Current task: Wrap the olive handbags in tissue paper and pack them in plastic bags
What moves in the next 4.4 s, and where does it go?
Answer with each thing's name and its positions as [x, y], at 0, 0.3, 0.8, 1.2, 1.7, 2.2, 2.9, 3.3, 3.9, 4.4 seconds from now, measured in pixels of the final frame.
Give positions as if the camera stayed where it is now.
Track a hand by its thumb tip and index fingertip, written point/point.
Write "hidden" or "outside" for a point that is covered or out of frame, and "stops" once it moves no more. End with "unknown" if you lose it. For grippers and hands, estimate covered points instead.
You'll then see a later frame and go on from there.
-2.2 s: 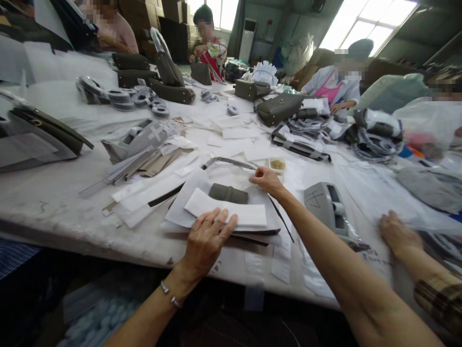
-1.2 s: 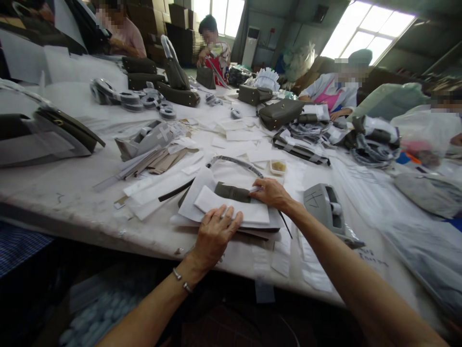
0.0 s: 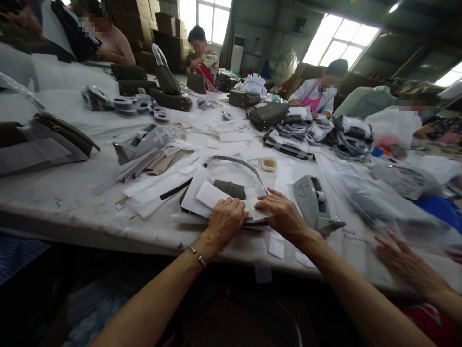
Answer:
white tissue paper strip: [256, 202] [255, 210] [256, 217] [257, 219] [259, 221] [260, 244] [258, 215] [257, 212] [258, 215] [258, 227]
left hand: [245, 212]/[242, 208] [245, 213]/[252, 205] [247, 216]/[253, 211] [250, 226]/[257, 220] [250, 226]/[255, 222] [249, 223]/[255, 222] [247, 225]/[254, 221] [249, 224]/[254, 217] [251, 224]/[254, 223] [251, 225]/[254, 223]
right hand: [266, 211]/[254, 210] [261, 220]/[248, 214] [247, 196]/[244, 190] [248, 197]/[246, 189] [278, 270]/[265, 260] [277, 278]/[265, 278] [255, 225]/[253, 221] [257, 223]/[253, 224] [271, 274]/[258, 266] [265, 255]/[258, 255]

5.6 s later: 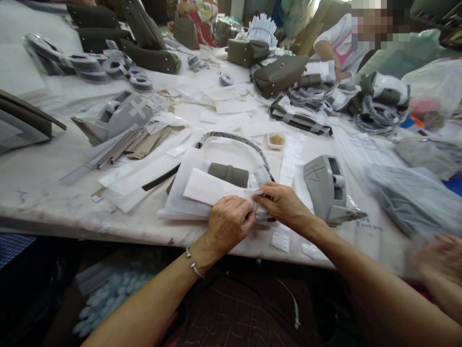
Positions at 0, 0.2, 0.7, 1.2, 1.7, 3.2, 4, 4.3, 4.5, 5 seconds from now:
left hand: [251, 210]/[250, 216] [252, 209]/[252, 210] [256, 220]/[259, 206] stops
right hand: [255, 197]/[257, 204] [255, 194]/[256, 197] [254, 189]/[260, 193] [254, 181]/[260, 185] [325, 176]/[325, 178] [315, 210]/[315, 213] [246, 183]/[248, 177] [254, 156]/[252, 151] [249, 178]/[250, 179] [253, 186]/[247, 180]

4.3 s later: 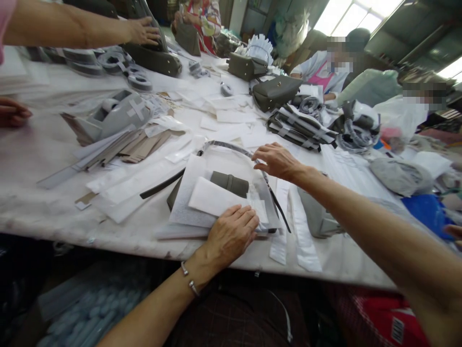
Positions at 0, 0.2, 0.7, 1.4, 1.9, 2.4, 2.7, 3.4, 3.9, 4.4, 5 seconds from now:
olive handbag in tissue paper: [224, 195] [225, 195] [225, 195] [240, 197] [250, 203] stops
white folded foam pad: [226, 202] [226, 202] [225, 202] [240, 203] [253, 209] [250, 212] [252, 211] [251, 209] [250, 210] stops
white tissue paper strip: [258, 207] [259, 208] [262, 207] [281, 208] stops
left hand: [256, 233]/[260, 221] [257, 233]/[261, 220] [256, 232]/[259, 221] [225, 215]/[225, 197] [212, 219]/[221, 214] [197, 221]/[209, 219] [223, 241]/[229, 214] [224, 207]/[222, 193] [216, 231]/[228, 214] [215, 222]/[225, 213] [221, 224]/[227, 216]
right hand: [255, 168]/[253, 163] [250, 189]/[250, 190] [257, 199]/[249, 192] [240, 234]/[243, 199] [239, 227]/[238, 195] [231, 230]/[230, 204] [232, 224]/[229, 203] [232, 223]/[230, 202] [228, 238]/[230, 204] [248, 223]/[232, 206] [264, 217]/[253, 203]

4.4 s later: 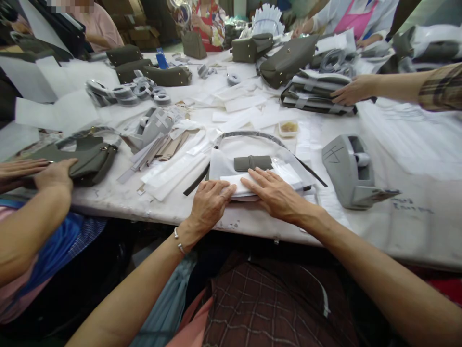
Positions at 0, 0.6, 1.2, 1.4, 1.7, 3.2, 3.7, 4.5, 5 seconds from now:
olive handbag in tissue paper: [256, 176] [257, 176] [256, 176] [255, 175] [256, 169] [247, 176] [247, 172] [240, 164] [246, 170]
white folded foam pad: [258, 182] [257, 183] [259, 182] [258, 180] [258, 170] [249, 181] [241, 169] [236, 157] [244, 169]
white tissue paper strip: [287, 175] [287, 175] [287, 175] [287, 175] [291, 167] [282, 176] [274, 159] [259, 150] [266, 160]
white tissue paper strip: [306, 177] [306, 177] [306, 177] [306, 177] [306, 177] [306, 177] [310, 199] [281, 201] [261, 208]
left hand: [229, 195]/[236, 187] [233, 196]/[239, 189] [230, 199]/[237, 187] [231, 195]/[238, 185] [226, 188]/[237, 176] [218, 195]/[226, 185] [211, 192]/[212, 180] [212, 190]/[202, 178] [209, 195]/[213, 180]
right hand: [260, 195]/[242, 181] [277, 189]/[263, 177] [249, 195]/[238, 183] [245, 197]/[237, 182] [242, 187]/[237, 168] [304, 135]/[303, 137] [304, 182]/[303, 184] [264, 178]/[267, 168] unknown

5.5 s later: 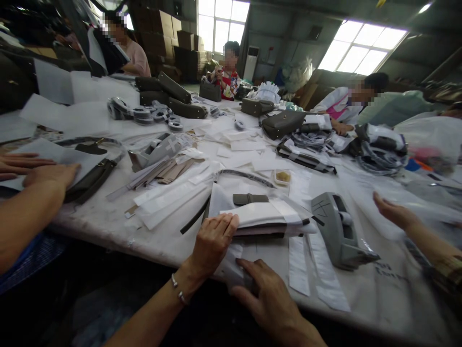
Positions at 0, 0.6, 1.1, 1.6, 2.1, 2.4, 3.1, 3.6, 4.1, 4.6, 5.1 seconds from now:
olive handbag in tissue paper: [254, 212] [252, 226] [254, 225] [251, 225] [252, 223] [257, 224] [259, 224] stops
white folded foam pad: [258, 214] [258, 233] [259, 232] [256, 232] [255, 231] [263, 229] [263, 231] [266, 231] [267, 228] [267, 230] [265, 232]
white tissue paper strip: [287, 214] [295, 234] stops
white tissue paper strip: [238, 265] [238, 195] [231, 186] [231, 189] [227, 190] [231, 218] [240, 231] [242, 232] [244, 253] [237, 284] [246, 255]
left hand: [231, 229]/[239, 219] [231, 244]/[241, 235] [232, 245]/[242, 236] [233, 244]/[243, 235] [236, 244]/[245, 234] [234, 243]/[242, 234] [234, 244]/[241, 234] [234, 245]/[244, 236] [236, 244]/[248, 232] [234, 244]/[248, 238] [231, 244]/[238, 230]
right hand: [242, 289]/[236, 266] [246, 195]/[244, 185] [237, 184]/[240, 186] [233, 188]/[236, 190] [234, 183]/[239, 184] [238, 225]/[242, 229] [245, 233]/[244, 231] [263, 277]/[255, 274] [251, 286]/[240, 279] [244, 284]/[236, 286] [252, 257]/[243, 252]

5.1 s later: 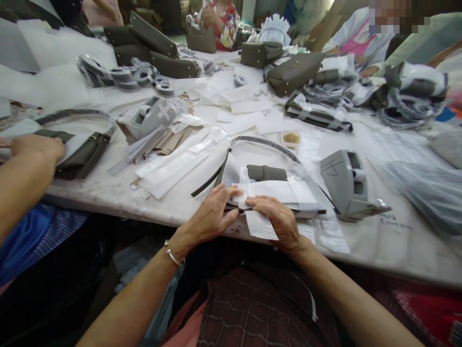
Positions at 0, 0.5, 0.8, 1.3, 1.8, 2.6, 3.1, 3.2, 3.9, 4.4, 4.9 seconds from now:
white tissue paper strip: [253, 214] [253, 215] [249, 191] [246, 184] [244, 183] [247, 185] [247, 182] [247, 182] [247, 185] [245, 184] [241, 185]
left hand: [237, 206]/[243, 193] [244, 204]/[245, 204] [241, 205]/[243, 208] [241, 193]/[241, 200] [253, 196]/[252, 194] [254, 208]/[255, 198] stops
right hand: [259, 216]/[249, 212] [261, 218]/[249, 213] [254, 195]/[255, 201] [245, 180]/[246, 182] [244, 182]/[246, 178] [379, 172]/[377, 172] [372, 189]/[368, 194] [373, 187]/[371, 191] [378, 224]/[380, 232] [260, 186]/[262, 191] unknown

